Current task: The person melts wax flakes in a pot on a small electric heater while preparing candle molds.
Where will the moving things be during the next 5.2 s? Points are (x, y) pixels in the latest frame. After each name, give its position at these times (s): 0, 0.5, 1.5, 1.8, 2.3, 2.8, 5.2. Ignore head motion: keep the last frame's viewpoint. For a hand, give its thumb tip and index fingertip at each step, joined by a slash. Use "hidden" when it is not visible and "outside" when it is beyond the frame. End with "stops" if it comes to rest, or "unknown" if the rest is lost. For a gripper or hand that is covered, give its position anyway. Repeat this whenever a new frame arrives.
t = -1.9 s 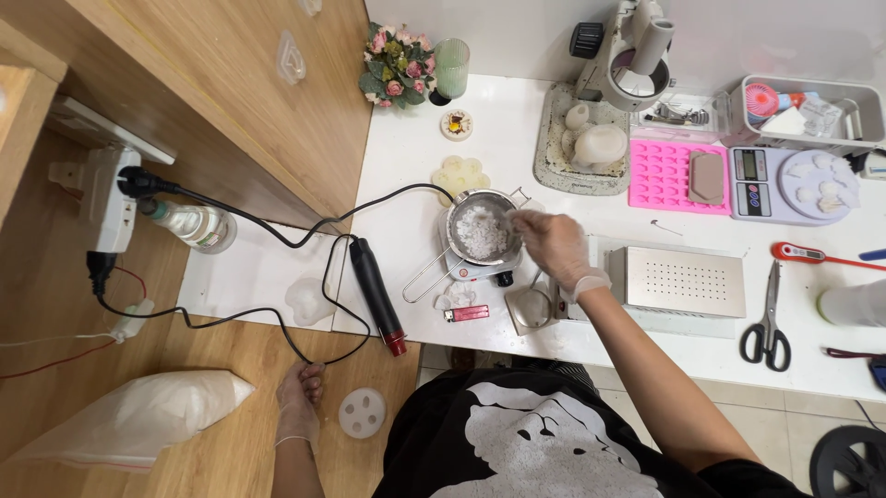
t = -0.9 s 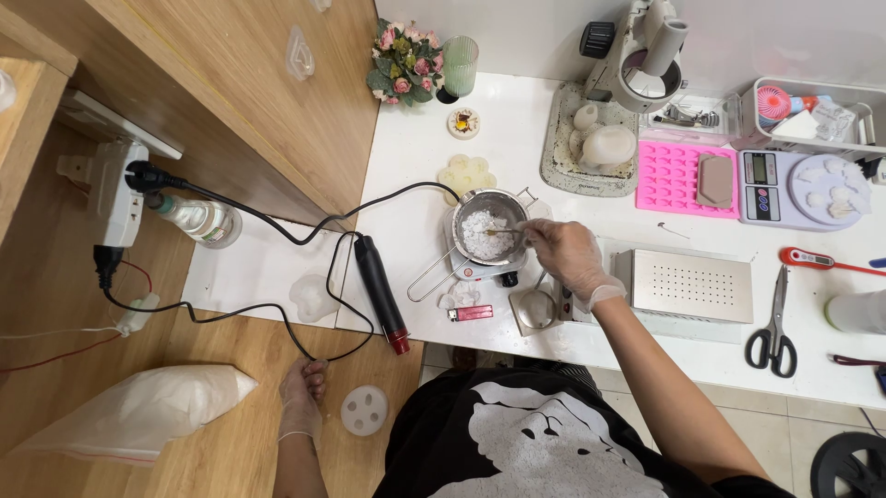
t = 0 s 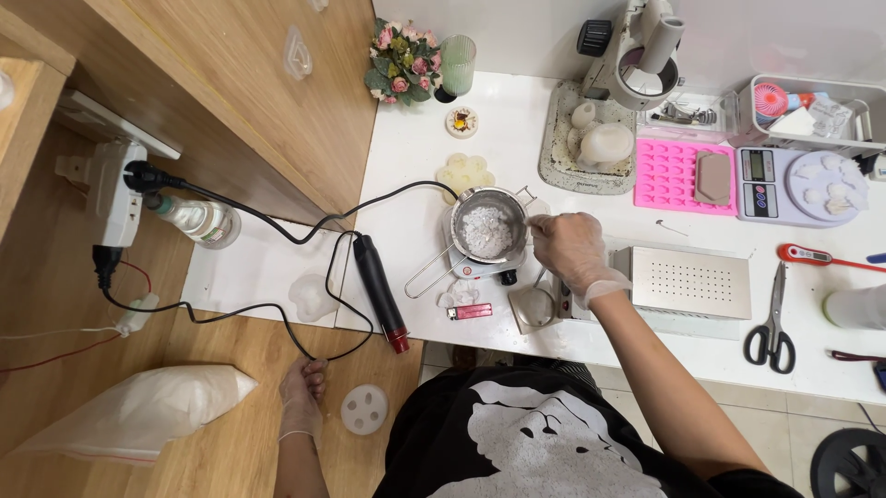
small gold spoon: (514, 223) (501, 219) (500, 245) (491, 242) (505, 241) (525, 244) (525, 244)
round white silicone mold with four cavities: (363, 409) (363, 409) (363, 409) (363, 409) (366, 401) (489, 316) (702, 281)
left hand: (306, 358)/(320, 365) (307, 359)/(320, 366) (326, 370)/(330, 377) (385, 424)/(333, 374) (376, 421)/(349, 390) (488, 346)/(482, 284) unknown
right hand: (537, 231)/(528, 226) (520, 228)/(518, 226) (526, 239)/(522, 235) (516, 241)/(518, 220) (535, 245)/(532, 219) (596, 245)/(597, 226) unknown

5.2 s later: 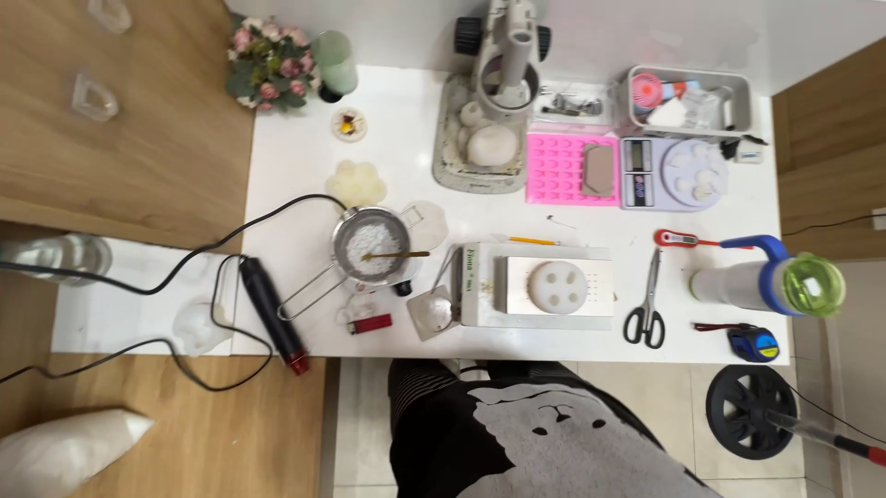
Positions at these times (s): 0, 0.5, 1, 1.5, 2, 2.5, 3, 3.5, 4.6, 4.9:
small gold spoon: (396, 255) (396, 255) (396, 255) (396, 255) (396, 255) (396, 255) (396, 255) (398, 251) (408, 230) (409, 247)

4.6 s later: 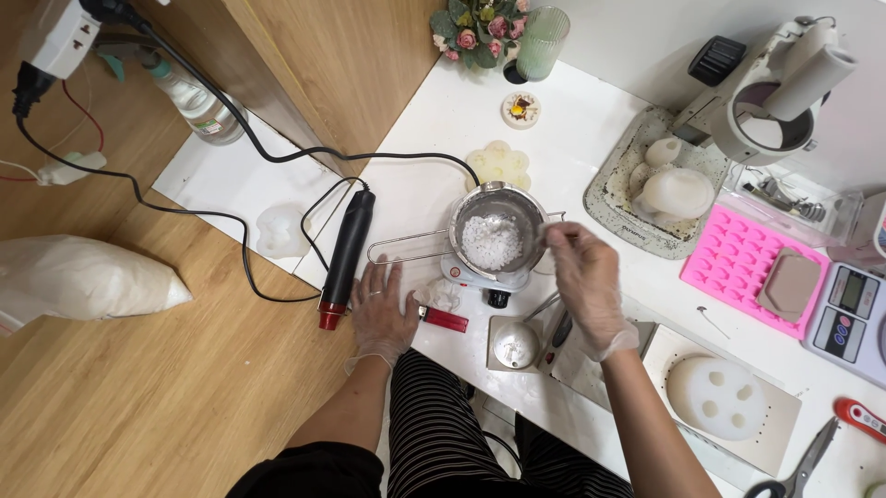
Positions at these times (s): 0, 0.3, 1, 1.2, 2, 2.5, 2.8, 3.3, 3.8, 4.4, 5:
small gold spoon: (530, 228) (523, 246) (538, 235) (508, 241) (523, 245) (507, 261) (534, 224) (525, 251) (537, 245) (537, 233) (533, 242)
right hand: (547, 234)/(536, 239) (547, 252)/(537, 252) (543, 248)/(532, 242) (530, 258)/(520, 254) (535, 257)/(521, 250) (536, 262)/(524, 256) (541, 241)/(530, 232) (545, 255)/(534, 249) (554, 253)/(544, 246) (548, 247)/(537, 239) (548, 255)/(538, 249)

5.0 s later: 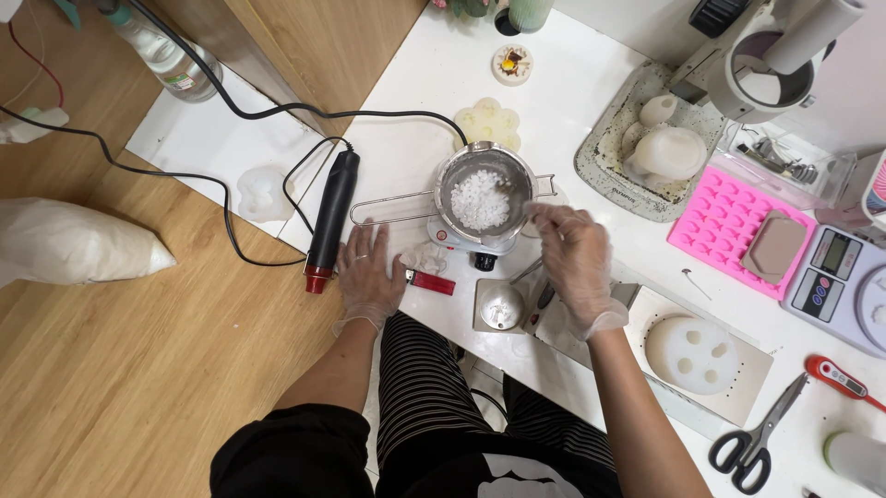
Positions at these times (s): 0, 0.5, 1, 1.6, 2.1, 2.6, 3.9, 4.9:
small gold spoon: (521, 202) (518, 189) (517, 193) (521, 189) (500, 204) (521, 196) (493, 213) (504, 186)
right hand: (536, 217)/(526, 210) (528, 207)/(518, 197) (528, 211)/(517, 204) (535, 209)/(524, 202) (522, 213)/(510, 208) (533, 207)/(524, 204) (520, 217)/(509, 211) (517, 200)/(506, 191)

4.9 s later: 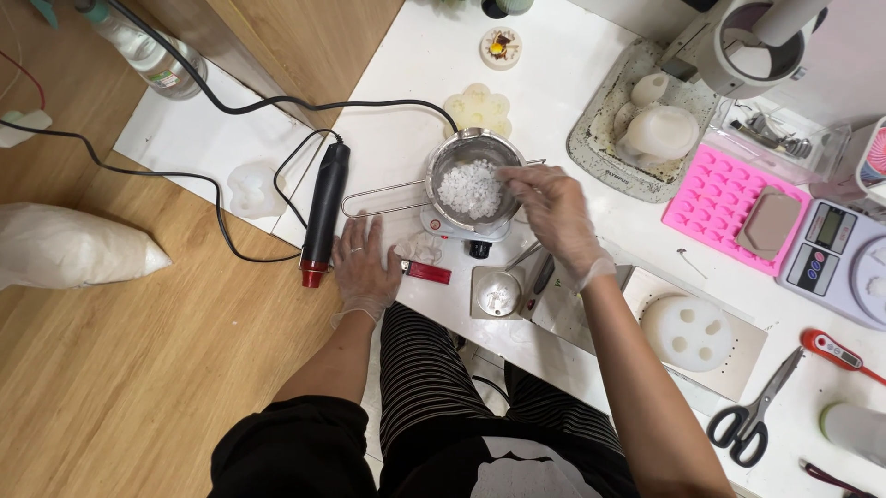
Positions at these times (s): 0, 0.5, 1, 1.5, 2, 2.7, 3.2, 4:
small gold spoon: (498, 172) (511, 172) (495, 181) (511, 202) (521, 171) (504, 175) (515, 165) (478, 195)
right hand: (512, 185)/(500, 177) (526, 181)/(514, 178) (514, 194)/(502, 186) (526, 193)/(517, 193) (534, 187)/(525, 179) (519, 192)/(509, 183) (530, 186)/(519, 178) (510, 196)/(497, 193)

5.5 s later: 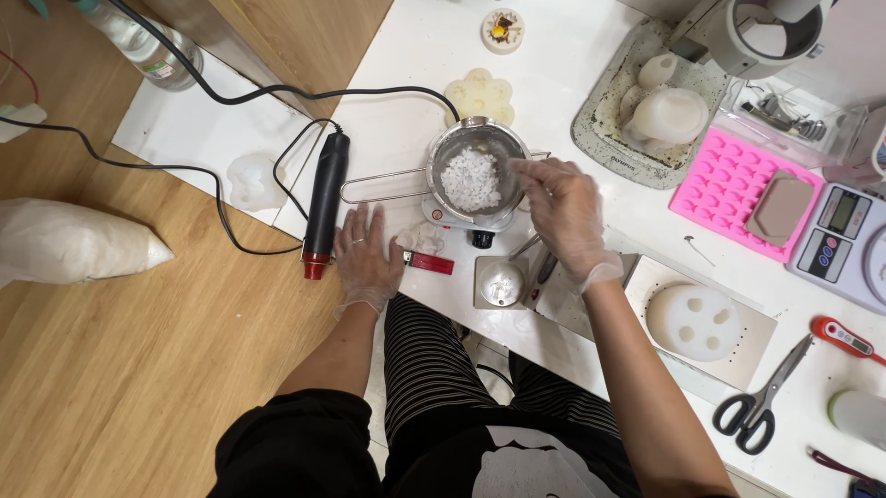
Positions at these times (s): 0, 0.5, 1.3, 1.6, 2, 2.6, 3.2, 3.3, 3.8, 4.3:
small gold spoon: (504, 158) (513, 166) (483, 189) (513, 171) (502, 191) (480, 196) (485, 193) (491, 196) (489, 188) (479, 166)

